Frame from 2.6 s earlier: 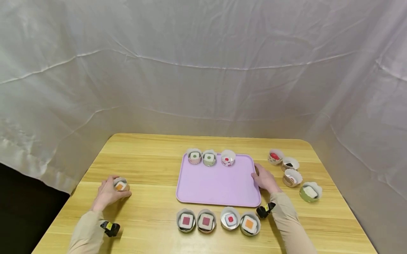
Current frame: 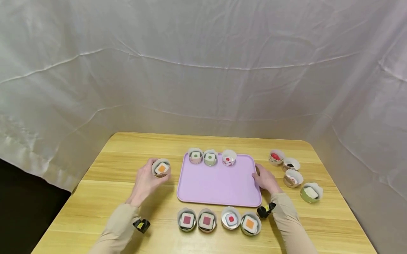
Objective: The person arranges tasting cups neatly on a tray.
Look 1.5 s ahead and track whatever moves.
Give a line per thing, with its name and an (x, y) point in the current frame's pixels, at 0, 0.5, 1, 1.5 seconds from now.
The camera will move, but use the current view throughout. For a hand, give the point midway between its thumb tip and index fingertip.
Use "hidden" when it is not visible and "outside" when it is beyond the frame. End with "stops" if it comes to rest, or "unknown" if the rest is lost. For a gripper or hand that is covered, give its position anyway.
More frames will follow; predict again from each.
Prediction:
cup with orange-centered sushi: (162, 168) (178, 167) (193, 165) (205, 160)
left hand: (166, 168) (183, 168) (199, 165) (211, 161)

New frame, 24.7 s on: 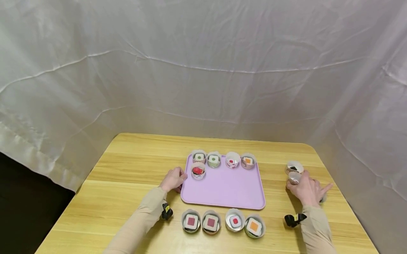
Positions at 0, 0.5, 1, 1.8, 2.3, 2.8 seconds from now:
cup with red-centered white sushi: (295, 179) (295, 176) (291, 174) (273, 173) (259, 174) (249, 174)
right hand: (296, 180) (296, 177) (292, 175) (274, 173) (259, 175) (250, 175)

